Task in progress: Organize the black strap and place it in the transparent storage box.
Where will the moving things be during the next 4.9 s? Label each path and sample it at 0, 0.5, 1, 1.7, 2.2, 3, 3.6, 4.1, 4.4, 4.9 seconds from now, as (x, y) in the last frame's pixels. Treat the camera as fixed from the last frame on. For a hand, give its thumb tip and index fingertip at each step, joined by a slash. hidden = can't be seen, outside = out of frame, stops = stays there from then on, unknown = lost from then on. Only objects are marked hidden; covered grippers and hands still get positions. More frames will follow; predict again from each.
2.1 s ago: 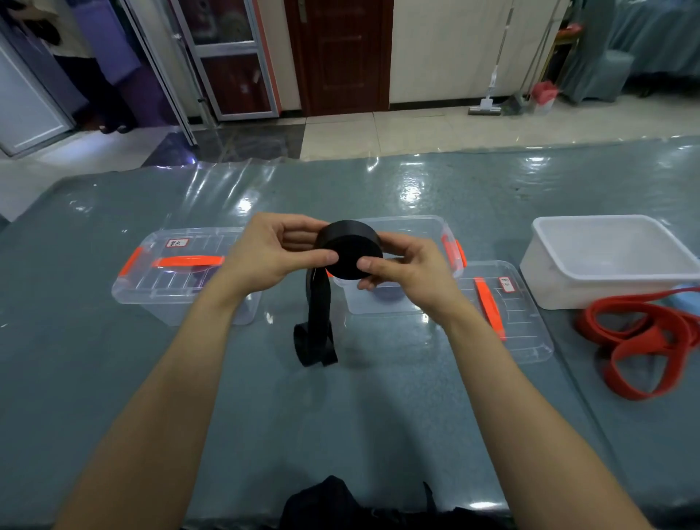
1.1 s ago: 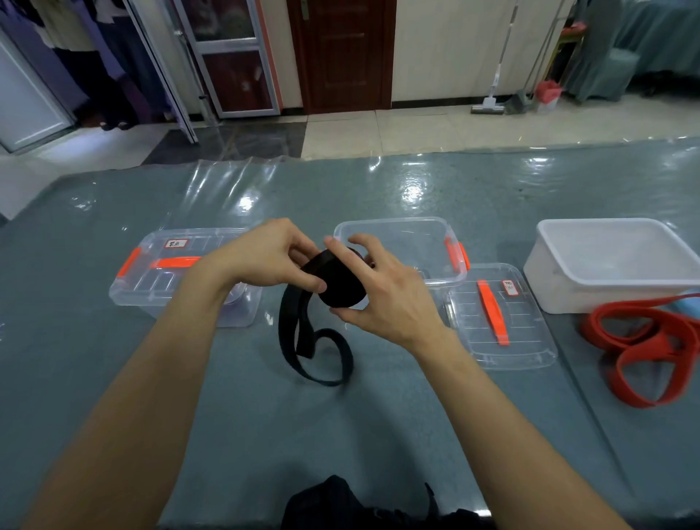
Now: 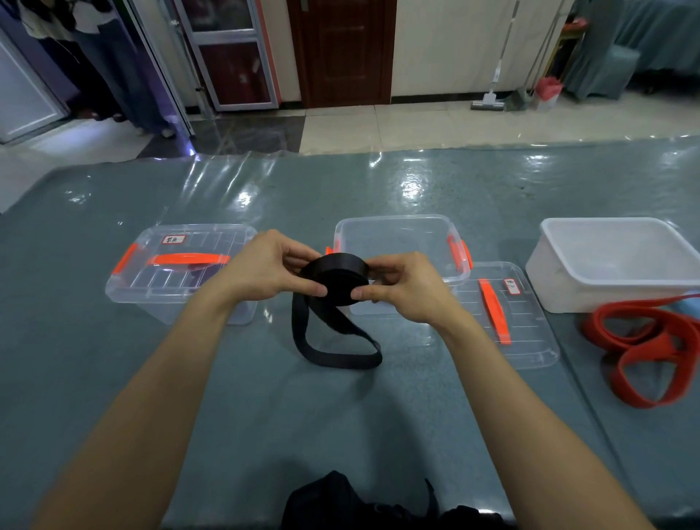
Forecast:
black strap: (336, 288) (337, 290) (343, 280) (333, 284) (345, 269) (357, 292) (405, 293) (399, 295) (387, 298) (389, 279)
left hand: (323, 293)/(332, 264) (325, 296)/(335, 271) (326, 279)/(336, 246) (332, 291)/(336, 264) (342, 276)/(336, 248) (340, 293)/(342, 262) (338, 334)/(343, 338) (293, 323)/(307, 340) (366, 295)/(361, 282) (387, 289)/(381, 268)
right hand: (352, 294)/(352, 275) (352, 292)/(352, 266) (354, 283)/(354, 260) (350, 293)/(348, 271) (356, 282)/(358, 255) (371, 308)/(373, 260) (418, 313)/(432, 264) (414, 324)/(422, 272) (400, 321)/(397, 269) (389, 303)/(402, 247)

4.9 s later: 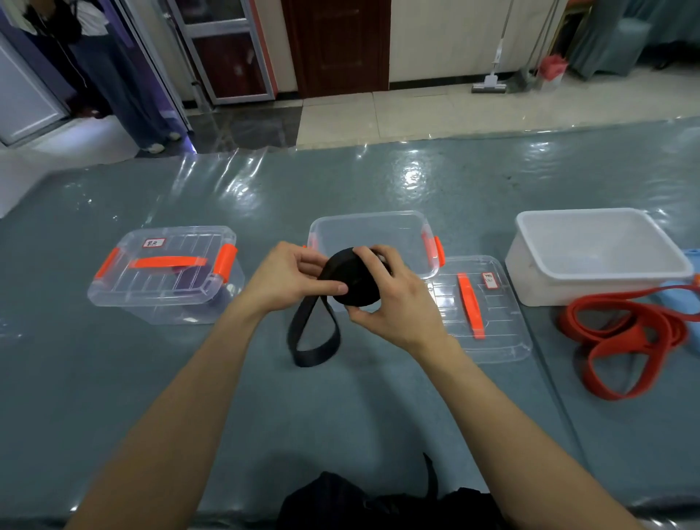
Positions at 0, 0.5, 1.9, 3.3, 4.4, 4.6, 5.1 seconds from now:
black strap: (348, 281) (330, 284) (315, 265) (354, 236) (374, 220) (374, 242) (369, 272)
left hand: (344, 291)/(341, 270) (325, 288)/(326, 273) (317, 268)/(320, 251) (322, 210)/(332, 210) (358, 216)/(349, 207) (358, 236)/(354, 234) (362, 271)/(351, 262)
right hand: (349, 304)/(360, 250) (333, 299)/(339, 281) (332, 280)/(338, 267) (365, 248)/(360, 246) (380, 224)/(392, 216) (382, 241)/(391, 240) (379, 268)/(384, 275)

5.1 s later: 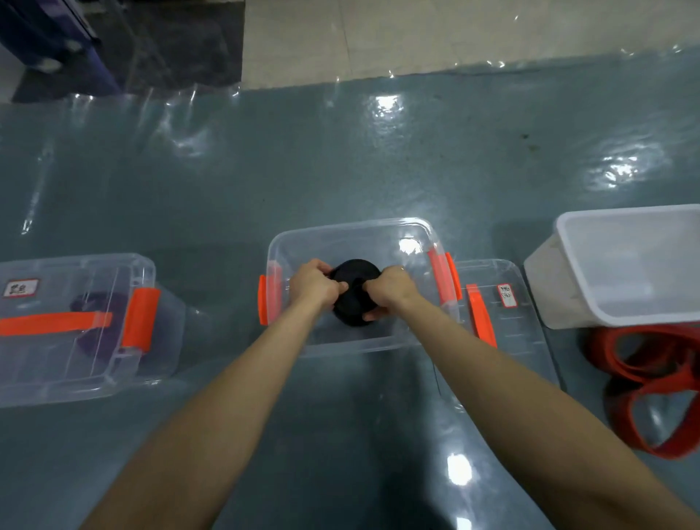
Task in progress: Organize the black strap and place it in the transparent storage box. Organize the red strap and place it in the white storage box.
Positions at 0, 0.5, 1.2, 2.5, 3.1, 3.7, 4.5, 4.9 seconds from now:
clear lid with orange handle: (492, 326) (492, 326) (486, 330) (440, 276) (356, 270) (357, 277) stops
left hand: (346, 287)/(330, 274) (340, 293)/(329, 278) (393, 301)/(375, 282) (348, 283)/(329, 265) (281, 303)/(266, 284) (284, 300)/(265, 297) (286, 301)/(274, 295) (340, 337)/(313, 298)
right hand: (368, 286)/(375, 294) (368, 289)/(375, 292) (487, 331)/(492, 327) (535, 340)/(552, 328) (441, 283)/(450, 265) (439, 281)/(441, 265) (448, 281)/(446, 264) (476, 326)/(481, 319)

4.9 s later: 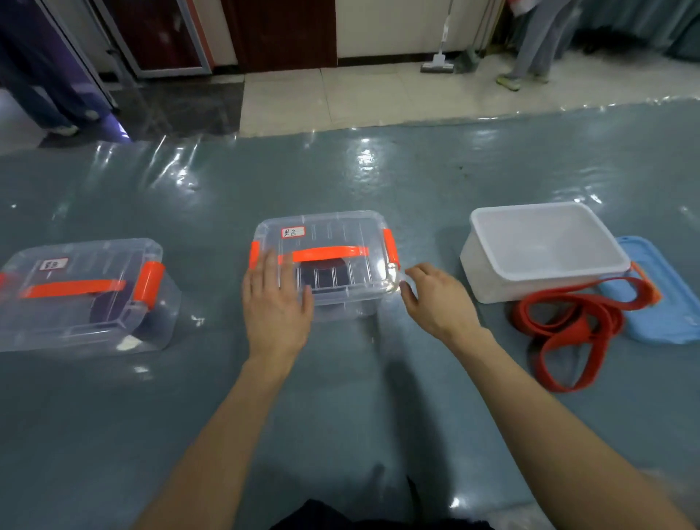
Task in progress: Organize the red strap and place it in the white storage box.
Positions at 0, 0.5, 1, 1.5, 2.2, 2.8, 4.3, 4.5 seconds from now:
red strap: (575, 326) (568, 324) (572, 329) (514, 369) (502, 372) (544, 364) (528, 345) (509, 351)
left hand: (304, 289)/(284, 259) (480, 344)/(468, 335) (550, 345)/(544, 339) (476, 373)/(490, 358) (493, 392)/(487, 381) (529, 389)/(527, 352) (481, 353)/(463, 351) (467, 424)/(432, 400)
right hand: (406, 280)/(413, 279) (585, 339)/(586, 306) (618, 330)/(621, 316) (562, 360)/(550, 349) (548, 395)/(532, 365) (612, 349)/(608, 349) (572, 324)/(562, 298) (564, 363)/(551, 350)

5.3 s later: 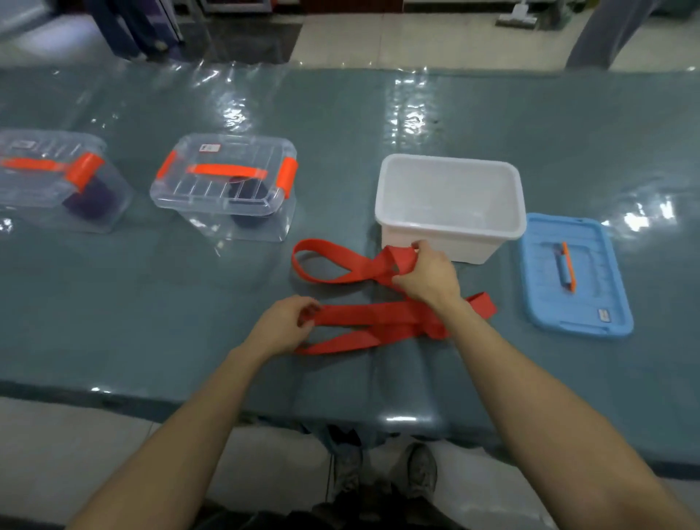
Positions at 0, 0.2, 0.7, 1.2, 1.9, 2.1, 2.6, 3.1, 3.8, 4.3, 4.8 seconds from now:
red strap: (383, 299) (389, 291) (460, 215) (476, 240) (479, 239) (465, 225) (389, 253) (378, 267) (414, 267) (399, 278) (403, 286)
left hand: (307, 325)/(318, 311) (345, 277)/(332, 238) outside (477, 1)/(446, 18) (497, 126)/(500, 69) (510, 126)/(519, 92) (395, 117)/(410, 67) (390, 146)/(386, 103) (456, 126)/(456, 115) (410, 187)/(401, 149) (399, 160)/(401, 142)
right hand: (393, 279)/(415, 252) (412, 260)/(408, 229) (532, 48)/outside (546, 13)/outside (514, 73)/outside outside (500, 4)/(484, 46) (450, 16)/(441, 40) (533, 75)/(511, 84) (471, 180)/(472, 161) (423, 211)/(432, 184)

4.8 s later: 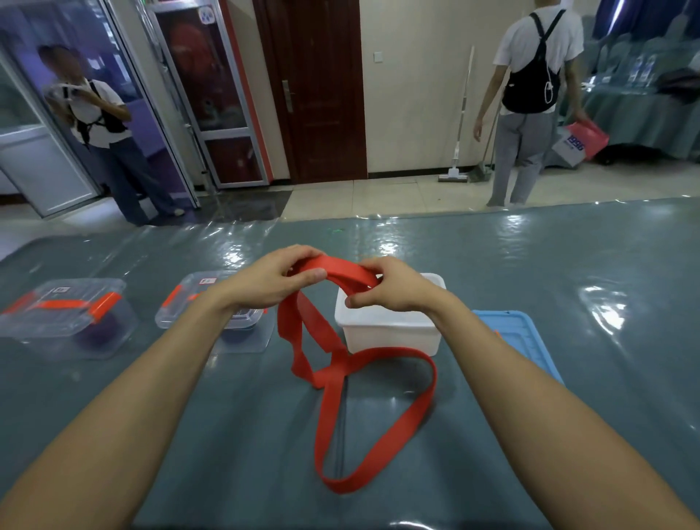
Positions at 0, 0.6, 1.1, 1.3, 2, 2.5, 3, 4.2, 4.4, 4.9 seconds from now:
red strap: (339, 361) (336, 365) (331, 358) (329, 356) (329, 357) (328, 355) (331, 351) (335, 353) (333, 355) (344, 342)
left hand: (323, 274)/(327, 264) (310, 328)/(320, 294) (327, 295)/(325, 265) (326, 294)/(327, 264) (315, 299)/(316, 282) (323, 288)/(317, 265) (333, 270)/(323, 250) (332, 282)/(332, 260) (333, 292)/(342, 271) (335, 252)/(323, 233)
right hand: (346, 305)/(352, 288) (351, 292)/(362, 289) (330, 260)/(335, 264) (333, 259)/(343, 266) (331, 307)/(338, 282) (330, 292)/(335, 275) (337, 275)/(344, 264) (339, 288)/(347, 269) (336, 295)/(345, 283) (344, 251)/(343, 242)

